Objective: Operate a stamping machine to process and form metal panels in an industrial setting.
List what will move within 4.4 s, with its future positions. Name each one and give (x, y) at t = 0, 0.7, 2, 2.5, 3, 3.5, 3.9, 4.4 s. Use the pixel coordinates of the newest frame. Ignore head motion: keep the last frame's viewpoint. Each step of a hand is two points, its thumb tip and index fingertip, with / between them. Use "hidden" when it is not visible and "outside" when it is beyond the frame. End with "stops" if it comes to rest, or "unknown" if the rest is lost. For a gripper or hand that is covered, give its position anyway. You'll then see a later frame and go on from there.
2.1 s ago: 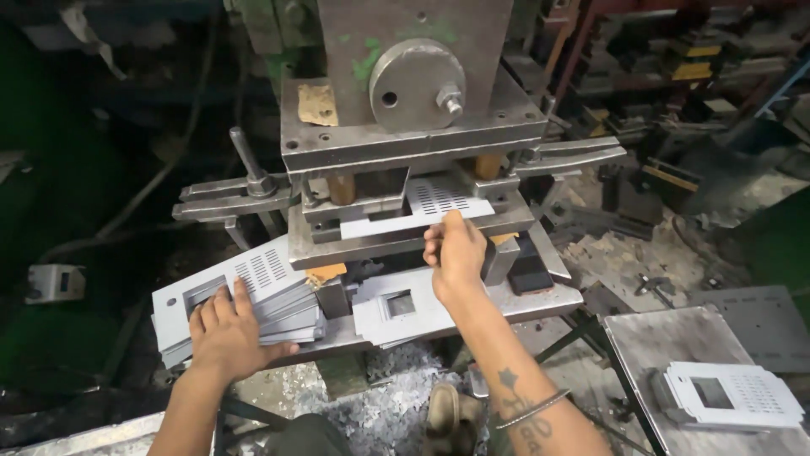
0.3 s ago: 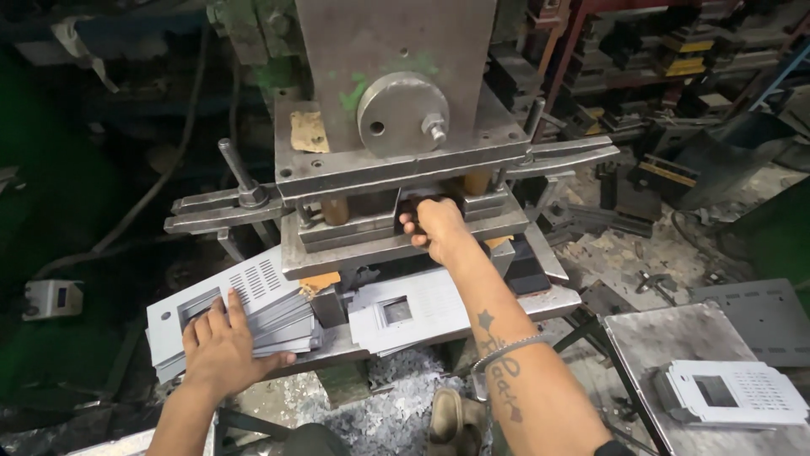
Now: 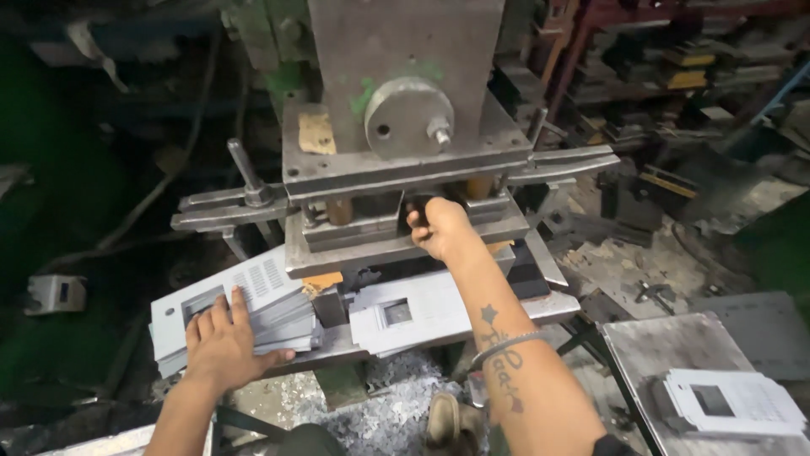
gray slotted metal panel: (427, 193) (412, 314) stops
gray slotted metal panel: (228, 291) (237, 295) (407, 268) (420, 201) (426, 191) (425, 188) (427, 190) (417, 200)
left hand: (294, 355)/(231, 288) (214, 323)/(215, 302) (273, 336)/(237, 290) (275, 364)/(222, 291) (276, 365)/(221, 294) (276, 360)/(220, 292) (276, 357)/(221, 290) (273, 352)/(216, 292)
right hand: (423, 207)/(415, 205) (445, 346)/(442, 364) (438, 282)/(429, 284) (414, 222)/(406, 226) (434, 211)/(425, 208) (424, 213)/(416, 210) (424, 210)/(417, 209) (427, 214)/(425, 221)

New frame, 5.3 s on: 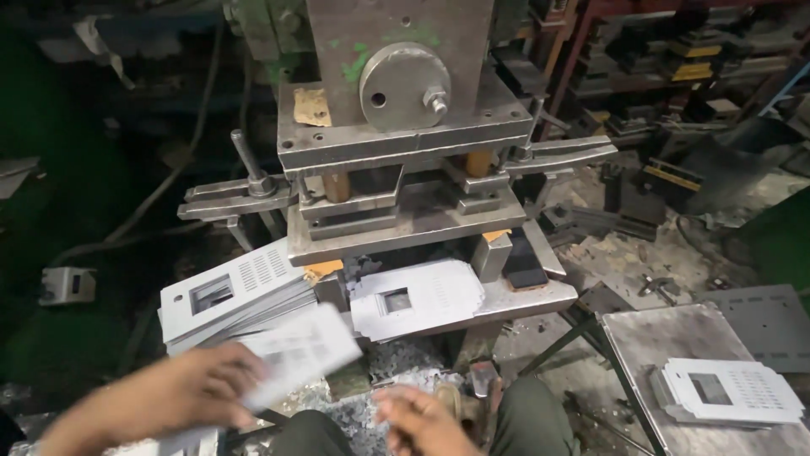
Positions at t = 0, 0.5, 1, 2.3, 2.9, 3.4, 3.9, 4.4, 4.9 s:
gray slotted metal panel: (272, 364) (414, 267) (424, 200) (421, 184) (408, 189) (406, 294) stops
left hand: (255, 414)/(264, 380) (286, 326)/(248, 279) (289, 354)/(235, 283) (291, 350)/(234, 282) (287, 352)/(230, 286) (283, 340)/(232, 283) (221, 317)/(226, 298) (197, 317)/(206, 299) (204, 334)/(199, 313)
right hand: (395, 398)/(384, 399) (443, 282)/(435, 279) (421, 231)/(409, 234) (422, 206)/(416, 204) (421, 210)/(419, 214) (449, 323)/(443, 339) (457, 381)/(450, 397) (449, 393)/(442, 409) (458, 409)/(453, 424)

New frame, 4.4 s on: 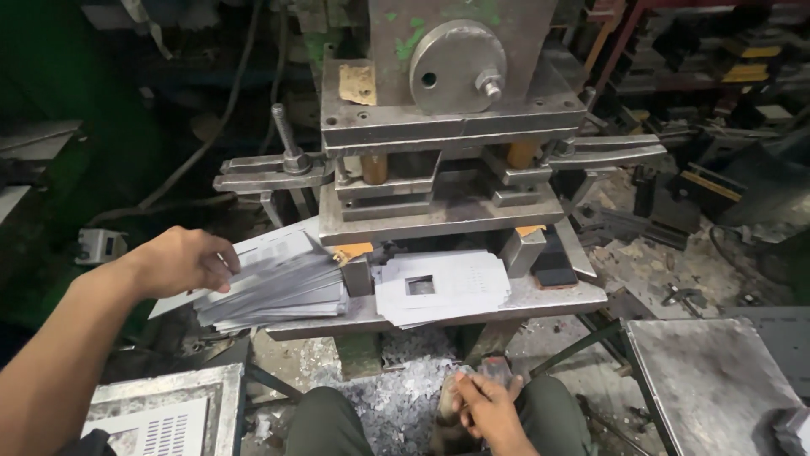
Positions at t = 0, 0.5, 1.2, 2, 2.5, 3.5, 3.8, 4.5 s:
gray slotted metal panel: (251, 260) (256, 264) (375, 336) (444, 173) stops
left hand: (225, 286)/(233, 268) (230, 303)/(225, 282) (359, 383)/(363, 349) (278, 335)/(262, 256) (273, 329)/(263, 257) (276, 321)/(263, 256) (271, 316)/(264, 255) (270, 315)/(263, 256)
right hand: (463, 378)/(455, 394) (472, 394)/(465, 409) (393, 366)/(380, 345) (442, 203)/(431, 206) (457, 190)/(448, 185) (456, 193)/(449, 192) (452, 191)/(446, 193) (454, 181)/(447, 179)

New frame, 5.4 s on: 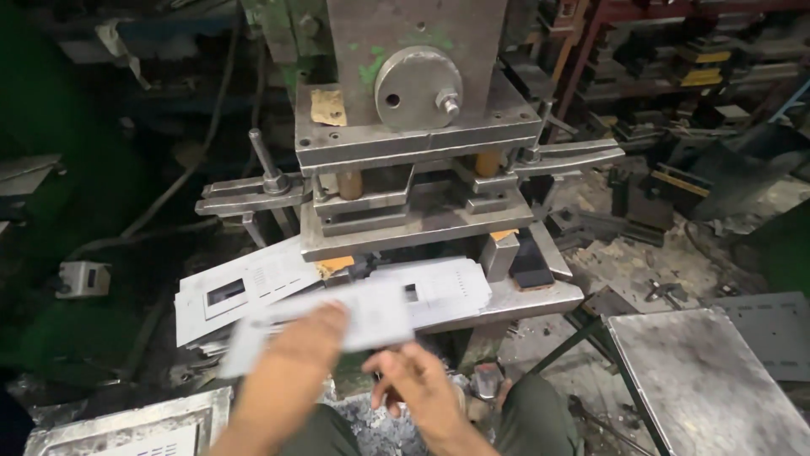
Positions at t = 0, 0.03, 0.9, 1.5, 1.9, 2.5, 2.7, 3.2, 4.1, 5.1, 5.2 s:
gray slotted metal panel: (319, 327) (335, 337) (423, 198) (427, 181) (426, 178) (424, 185) (425, 183) (423, 270) (400, 267) stops
gray slotted metal panel: (247, 288) (247, 288) (247, 288) (247, 288) (247, 288) (247, 288) (247, 288) (247, 288) (403, 304) (432, 190) (432, 187)
left hand: (310, 357)/(331, 308) (328, 363)/(346, 315) (285, 343)/(239, 280) (285, 345)/(237, 281) (285, 343)/(238, 280) (283, 335)/(238, 280) (284, 333)/(238, 281) (265, 324)/(246, 281) (341, 350)/(318, 277) (300, 350)/(253, 277) (299, 352)/(254, 279)
right hand: (391, 355)/(376, 350) (387, 351)/(373, 351) (427, 224)/(416, 229) (437, 205)/(427, 200) (426, 203)/(420, 205) (429, 207)/(420, 207) (430, 200)/(420, 201) (458, 292)/(453, 300) (421, 317)/(411, 317) (433, 199)/(426, 198) (435, 194)/(429, 194)

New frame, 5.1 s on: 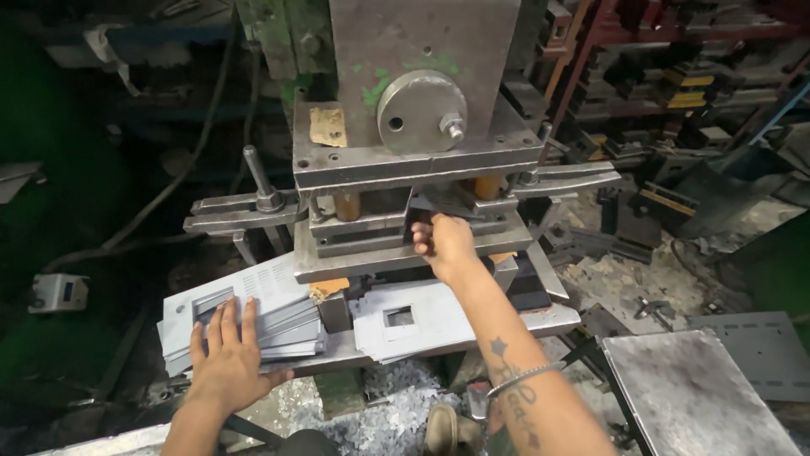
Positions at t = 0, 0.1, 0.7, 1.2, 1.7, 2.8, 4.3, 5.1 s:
gray slotted metal panel: (429, 206) (430, 204) (418, 275) (428, 209) (428, 202) (428, 202) (422, 313) (422, 313)
gray slotted metal panel: (235, 296) (235, 296) (235, 296) (235, 296) (235, 296) (235, 296) (234, 302) (319, 280)
left hand: (293, 377)/(245, 299) (292, 378)/(245, 301) (293, 373)/(244, 299) (292, 372)/(242, 301) (292, 377)/(243, 302) (291, 376)/(243, 301) (159, 346)/(165, 349) (214, 332)/(230, 333)
right hand: (433, 218)/(425, 218) (435, 213)/(428, 213) (462, 267)/(455, 276) (451, 240)/(443, 240) (430, 220)/(416, 223) (430, 223)/(423, 223) (458, 357)/(450, 373) (423, 355)/(409, 353)

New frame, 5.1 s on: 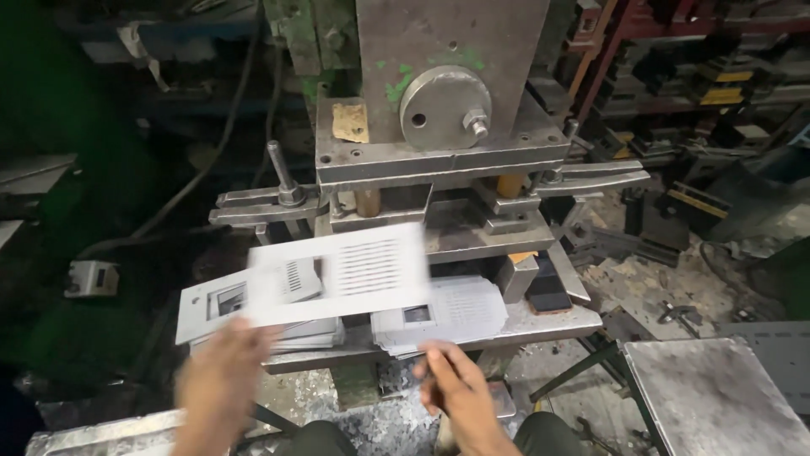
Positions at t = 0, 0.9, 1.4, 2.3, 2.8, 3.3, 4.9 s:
gray slotted metal panel: (337, 275) (442, 198) (445, 197) (445, 204) (431, 239) (431, 310) (406, 391)
left hand: (234, 321)/(249, 323) (285, 317)/(244, 281) (281, 319)/(244, 283) (283, 317)/(244, 281) (279, 319)/(243, 283) (278, 321)/(241, 283) (235, 384)/(211, 338)
right hand: (437, 353)/(423, 350) (447, 218)/(441, 213) (442, 215)/(436, 216) (445, 217)/(440, 213) (458, 258)/(454, 267) (459, 338)/(452, 352) unknown

